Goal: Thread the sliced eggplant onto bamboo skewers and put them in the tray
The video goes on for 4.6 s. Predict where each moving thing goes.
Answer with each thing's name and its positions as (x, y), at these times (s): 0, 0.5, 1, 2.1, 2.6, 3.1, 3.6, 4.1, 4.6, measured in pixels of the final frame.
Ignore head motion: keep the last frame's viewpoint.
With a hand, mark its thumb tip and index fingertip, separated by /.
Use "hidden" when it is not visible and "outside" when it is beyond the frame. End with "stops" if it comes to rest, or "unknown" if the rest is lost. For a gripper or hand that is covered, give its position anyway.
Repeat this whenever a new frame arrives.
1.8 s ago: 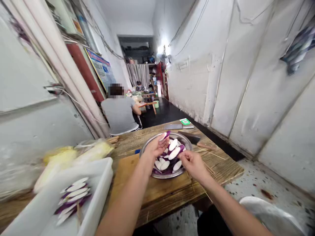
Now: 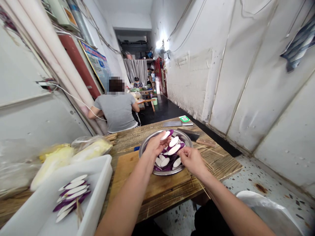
bamboo skewer with eggplant slices: (175, 149) (174, 148) (175, 143) (199, 145) (191, 144) (184, 147) (178, 149) stops
oval eggplant slice: (167, 135) (168, 137) (171, 134) (193, 135) (185, 135) (178, 138) (171, 141) stops
oval eggplant slice: hidden hidden hidden hidden (170, 144) (170, 137) (172, 131) stops
left hand: (166, 132)/(167, 134) (169, 134)/(169, 135) (169, 131)/(174, 133) unknown
right hand: (180, 152)/(179, 158) (180, 152)/(180, 158) (180, 146)/(180, 154) (204, 152)/(204, 159) (195, 150)/(197, 157) (188, 151)/(190, 159) (183, 152)/(185, 160) (180, 152)/(184, 159) (180, 152)/(184, 160)

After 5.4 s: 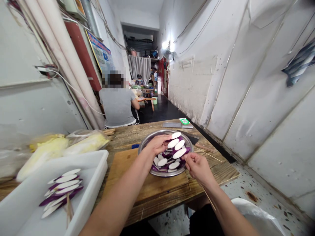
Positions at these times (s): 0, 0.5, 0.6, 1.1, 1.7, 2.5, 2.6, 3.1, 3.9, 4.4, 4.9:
bamboo skewer with eggplant slices: (180, 151) (179, 149) (177, 148) (177, 149) (178, 135) (177, 139) (177, 139) (178, 140) (174, 143) stops
oval eggplant slice: (173, 143) (172, 140) (170, 139) (171, 140) (172, 127) (171, 129) (170, 130) (171, 129) (168, 131) stops
oval eggplant slice: (175, 136) (175, 132) (173, 131) (174, 133) (176, 121) (175, 124) (174, 124) (175, 124) (169, 125) stops
left hand: (173, 137)/(173, 135) (172, 132)/(173, 132) (171, 132)/(172, 132) (172, 134)/(172, 133) (180, 136)/(180, 136) (176, 133)/(177, 134) (175, 132)/(176, 133) (178, 134)/(178, 133) (171, 127)/(172, 128) (169, 123)/(170, 126) (164, 122)/(169, 123)
right hand: (183, 153)/(187, 163) (183, 155)/(184, 163) (183, 156)/(183, 162) (183, 157)/(182, 162) (181, 146)/(178, 150) (179, 148)/(178, 153) (179, 148)/(177, 153) (180, 148)/(177, 153) (177, 149)/(176, 154) stops

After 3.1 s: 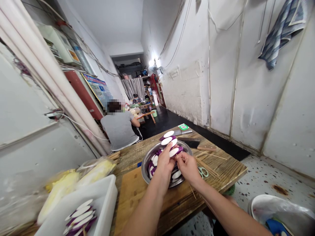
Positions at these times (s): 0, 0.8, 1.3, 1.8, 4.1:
bamboo skewer with eggplant slices: (174, 149) (170, 153) (171, 153) (171, 152) (91, 211)
left hand: (173, 143)/(174, 142) (166, 138)/(167, 139) (163, 136)/(166, 137) (157, 135)/(163, 135) (98, 189)/(94, 192)

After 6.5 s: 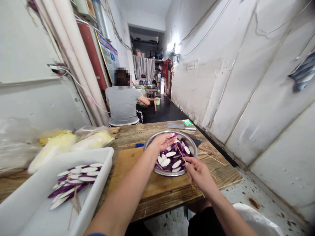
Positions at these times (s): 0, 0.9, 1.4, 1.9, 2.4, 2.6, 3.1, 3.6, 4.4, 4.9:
thin bamboo skewer: (188, 166) (190, 167) (192, 168) (192, 167) (192, 167) (191, 167) (190, 169) (190, 169) (186, 159) (187, 155)
oval eggplant slice: (174, 136) (171, 135) (171, 135) (171, 135) (172, 136) (172, 136) (173, 137) (173, 138) (172, 137) (184, 135)
left hand: (173, 135)/(173, 134) (171, 134)/(171, 133) (170, 134)/(170, 133) (172, 134)/(171, 133) (172, 135)/(172, 134) (173, 135)/(173, 135) (174, 136)/(175, 136) (174, 136)/(175, 136) (175, 136)/(174, 136) (175, 149)/(174, 148)
right hand: (185, 162)/(182, 159) (181, 148)/(175, 147) (181, 149)/(175, 148) (181, 149)/(175, 151) (181, 150)/(175, 150) (181, 149)/(176, 150) (181, 149)/(176, 150) (181, 149)/(177, 151) (177, 143)/(177, 146) (185, 138)/(184, 140)

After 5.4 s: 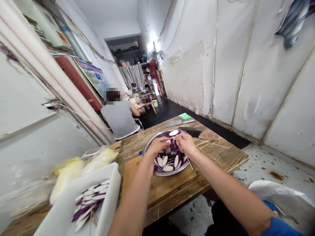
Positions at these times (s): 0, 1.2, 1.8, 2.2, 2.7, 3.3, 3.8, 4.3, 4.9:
oval eggplant slice: (167, 142) (162, 136) (161, 133) (161, 134) (161, 133) (161, 133) (162, 133) stops
left hand: (172, 144)/(171, 143) (166, 136)/(162, 132) (161, 133)/(161, 132) (160, 133)/(161, 131) (159, 133)/(160, 132) (160, 133)/(161, 132) (161, 133)/(162, 132) (162, 134)/(162, 133) (164, 135)/(164, 133)

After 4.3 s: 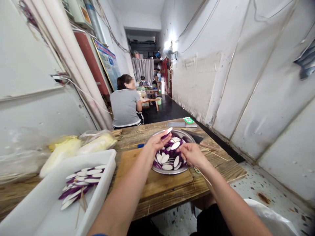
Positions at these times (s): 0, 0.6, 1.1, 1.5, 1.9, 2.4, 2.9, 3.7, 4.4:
thin bamboo skewer: (188, 159) (185, 158) (184, 159) (185, 158) (194, 151) (191, 154) (190, 153) (187, 160) (187, 159)
oval eggplant slice: (176, 146) (175, 145) (175, 145) (174, 141) (189, 131) (185, 134) (180, 138) (173, 147) (174, 147)
oval eggplant slice: (167, 132) (168, 133) (171, 133) (176, 135) (193, 126) (188, 129) (181, 132) (173, 140) (174, 140)
oval eggplant slice: hidden hidden hidden hidden hidden (174, 147) (165, 136) (165, 132) (167, 132)
left hand: (167, 132)/(167, 131) (169, 133)/(169, 132) (170, 134)/(171, 133) (175, 136)/(176, 136) (172, 141)/(172, 141) (173, 150)/(173, 149) (166, 136)/(166, 132) (164, 131)/(163, 131) (165, 131)/(164, 131)
right hand: (180, 148)/(178, 152) (179, 149)/(177, 153) (178, 148)/(177, 153) (179, 144)/(178, 150) (191, 135)/(187, 138) (188, 137)/(184, 140) (183, 140)/(181, 144) (178, 149)/(176, 154) (178, 149)/(176, 154)

